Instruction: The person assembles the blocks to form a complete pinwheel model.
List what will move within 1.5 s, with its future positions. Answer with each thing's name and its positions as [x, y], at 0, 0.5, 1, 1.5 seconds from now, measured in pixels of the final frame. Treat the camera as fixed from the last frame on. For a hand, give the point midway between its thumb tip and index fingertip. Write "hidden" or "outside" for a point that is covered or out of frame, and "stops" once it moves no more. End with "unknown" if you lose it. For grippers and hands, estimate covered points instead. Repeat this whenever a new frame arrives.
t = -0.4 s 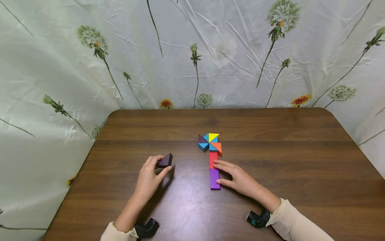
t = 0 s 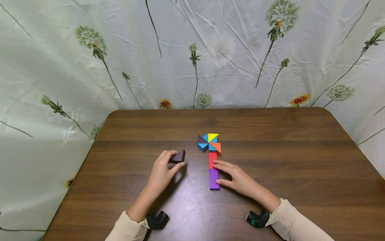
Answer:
dark purple triangular block: [180, 157] [194, 156] [198, 157] [198, 158]
left hand: [179, 160] [193, 158] [198, 160] [194, 161]

